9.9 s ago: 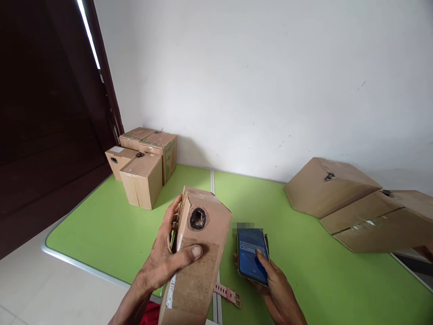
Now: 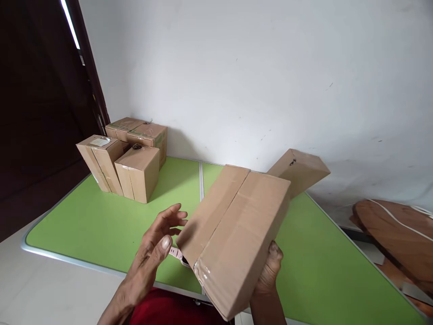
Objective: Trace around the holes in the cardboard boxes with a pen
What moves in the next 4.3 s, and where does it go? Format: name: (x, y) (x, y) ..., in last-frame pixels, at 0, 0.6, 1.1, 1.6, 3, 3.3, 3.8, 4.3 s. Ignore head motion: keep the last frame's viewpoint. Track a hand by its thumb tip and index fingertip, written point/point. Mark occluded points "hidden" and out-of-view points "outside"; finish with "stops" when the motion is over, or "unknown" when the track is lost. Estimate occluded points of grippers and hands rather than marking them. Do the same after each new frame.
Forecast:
taped cardboard box with torn corner: (233, 235) (187, 237) (160, 250) (121, 228) (207, 199) (225, 212) (236, 216) (213, 225)
left hand: (164, 232)/(177, 206) (149, 230)/(155, 234) unknown
right hand: (266, 236)/(240, 227) (252, 222)/(223, 203) (221, 295)/(190, 261) (200, 260)/(198, 218) (244, 209)/(230, 193) (256, 219)/(238, 215) (273, 225)/(245, 225) (267, 202)/(228, 209)

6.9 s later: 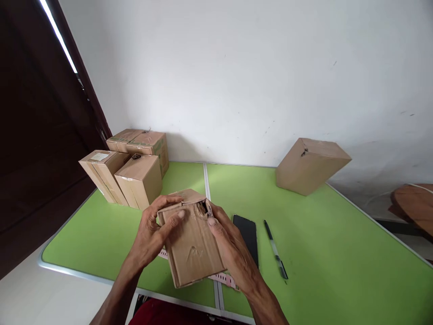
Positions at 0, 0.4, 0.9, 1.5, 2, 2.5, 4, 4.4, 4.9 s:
taped cardboard box with torn corner: (191, 240) (175, 247) (171, 247) (176, 237) (181, 235) (184, 237) (181, 237) (183, 236) (176, 235)
black and clear pen: (276, 250) (276, 250) (276, 250) (277, 250) (277, 250) (336, 235) hidden hidden (283, 250)
left hand: (184, 210)/(184, 205) (174, 213)/(169, 212) (172, 215)/(169, 209) (180, 214)/(171, 200) (179, 204)/(172, 195) (173, 201)/(176, 196) (167, 204)/(174, 195) (165, 204)/(172, 194) (159, 201)/(165, 194)
right hand: (207, 213)/(197, 197) (184, 225)/(181, 202) (182, 218)/(176, 211) (250, 222)/(240, 212) (291, 246)/(267, 241) (298, 222)/(297, 221) (207, 221)/(202, 218) (218, 219)/(215, 214) (287, 242)/(268, 230)

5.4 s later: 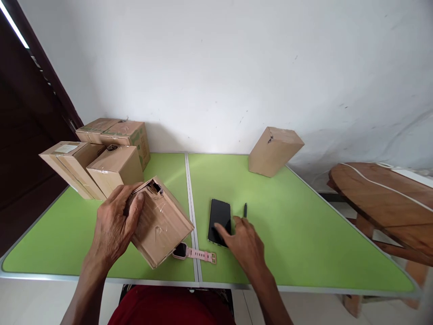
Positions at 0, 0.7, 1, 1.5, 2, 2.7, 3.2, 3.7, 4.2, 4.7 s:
taped cardboard box with torn corner: (160, 223) (158, 223) (159, 223) (151, 228) (147, 233) (166, 224) (171, 225) (169, 224) (171, 224) (174, 211)
smartphone: (219, 222) (205, 216) (213, 208) (131, 232) (144, 230) (225, 215) (223, 212) (224, 219) (223, 214) (223, 214)
left hand: (142, 193)/(148, 186) (134, 193)/(142, 187) (135, 192)/(143, 185) (139, 195)/(145, 199) (135, 196)/(145, 189) (143, 197)/(150, 193) (148, 197)/(154, 193) (145, 199)/(152, 193) (148, 198)/(153, 190) (147, 180)/(151, 181)
right hand: (225, 224)/(231, 219) (206, 220)/(209, 216) (222, 216)/(218, 206) (208, 206)/(154, 228) (193, 209)/(149, 233) (243, 202)/(219, 202) (221, 205)/(220, 207) (228, 219)/(232, 219) unknown

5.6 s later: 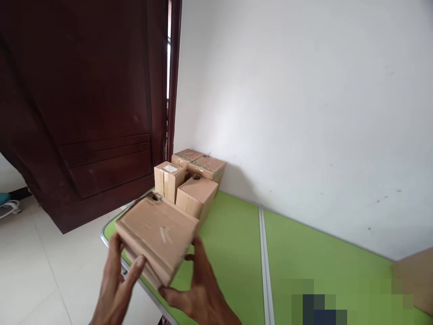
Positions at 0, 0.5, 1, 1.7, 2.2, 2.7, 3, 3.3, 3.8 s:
taped cardboard box with torn corner: (157, 237) (159, 213) stops
plain cardboard box with inked corner hole: (415, 280) (415, 280) (415, 280) (415, 280) outside outside (335, 288) (274, 268) (267, 294)
left hand: (140, 250)/(128, 225) (149, 218)/(131, 210) (238, 302)/(216, 249) unknown
right hand: (162, 291)/(184, 229) (163, 254)/(171, 224) outside outside (427, 280)/outside (403, 314)/outside outside/(345, 305) outside/(313, 289) outside/(315, 292)

